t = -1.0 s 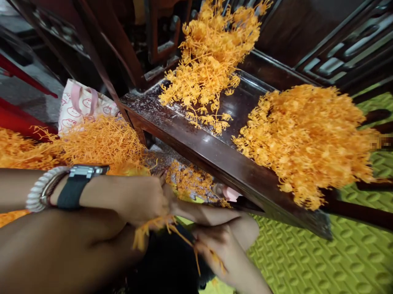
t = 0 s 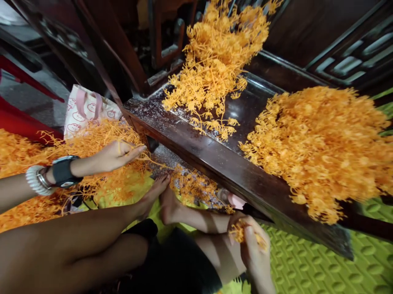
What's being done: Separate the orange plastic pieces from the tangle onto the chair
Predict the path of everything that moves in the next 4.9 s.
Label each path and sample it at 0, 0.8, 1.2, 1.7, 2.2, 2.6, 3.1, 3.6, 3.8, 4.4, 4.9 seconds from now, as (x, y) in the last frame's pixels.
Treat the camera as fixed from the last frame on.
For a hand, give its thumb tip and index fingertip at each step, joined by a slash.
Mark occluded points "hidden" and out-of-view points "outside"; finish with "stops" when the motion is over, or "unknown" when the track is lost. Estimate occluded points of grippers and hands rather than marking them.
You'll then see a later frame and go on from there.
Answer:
small bunch of orange plastic pieces: (243, 233) (232, 195) (248, 205) (214, 186) (217, 178) (218, 172) (223, 162) (215, 157) (216, 157) (213, 159) (217, 166)
left hand: (141, 148)/(131, 158) (147, 128)/(155, 127) (246, 188)/(252, 186) (230, 150)/(209, 174) (220, 138)/(210, 166) (215, 140)/(215, 160) (213, 140)/(229, 153) (212, 140)/(229, 143) (217, 141)/(234, 139) (221, 146)/(224, 148) (223, 147)/(219, 150)
right hand: (248, 226)/(235, 235) (250, 193)/(229, 191) (242, 187)/(224, 175) (217, 179)/(205, 192) (231, 168)/(219, 182) (243, 163)/(231, 144) (240, 157)/(241, 138) (242, 158)/(269, 142) (231, 158)/(233, 155) (219, 167)/(218, 165) (226, 171)/(220, 176)

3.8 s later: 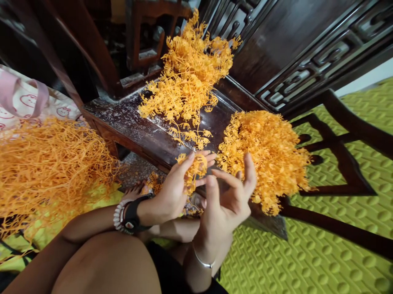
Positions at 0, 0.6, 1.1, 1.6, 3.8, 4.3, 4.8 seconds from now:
small bunch of orange plastic pieces: (194, 169) (193, 172) (196, 179) (199, 182) outside (177, 284) (192, 231)
left hand: (195, 153)/(211, 152) (200, 158)/(202, 161) (202, 160)/(198, 162) (204, 160)/(202, 177) unknown
right hand: (210, 172)/(211, 170) (198, 180)/(197, 179) (204, 184)/(199, 189) (210, 177)/(202, 191) outside outside (198, 274)/(188, 271)

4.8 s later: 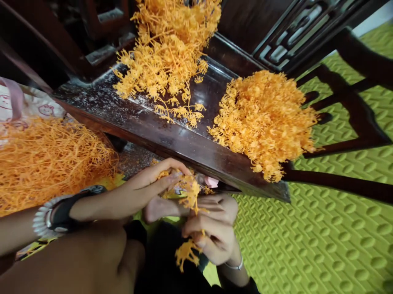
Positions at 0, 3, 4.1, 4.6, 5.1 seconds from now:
small bunch of orange plastic pieces: (189, 204) (167, 180) (174, 184) (169, 185) (151, 188)
left hand: (180, 178)/(186, 178) (152, 152)/(161, 166) (177, 172)/(162, 189) (175, 172)/(158, 190) (142, 150)/(126, 172)
right hand: (196, 242)/(189, 240) (196, 201)/(184, 216) (179, 187)/(175, 209) (175, 189)/(172, 209) (157, 190)/(158, 211)

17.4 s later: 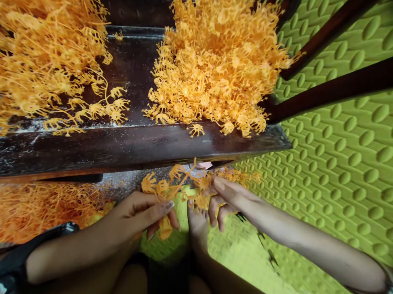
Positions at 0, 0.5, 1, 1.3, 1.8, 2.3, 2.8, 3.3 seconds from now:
branched orange plastic sprig: (173, 189) (179, 231) (164, 207) (157, 196) (157, 199) (165, 210) (161, 219) (157, 229)
small orange plastic flower piece: (203, 183) (225, 228) (251, 139) (220, 134) (214, 133) stops
small orange plastic flower piece: hidden hidden hidden hidden hidden (192, 210) (212, 211) (234, 212)
left hand: (173, 206)/(175, 230) (149, 240)/(138, 256) unknown
right hand: (211, 182)/(202, 197) (222, 218)/(226, 240) (252, 146)/(257, 156) (210, 139)/(227, 146) (206, 145)/(237, 152) (178, 220)/(193, 239) (187, 221)/(191, 230) (242, 226)/(235, 227)

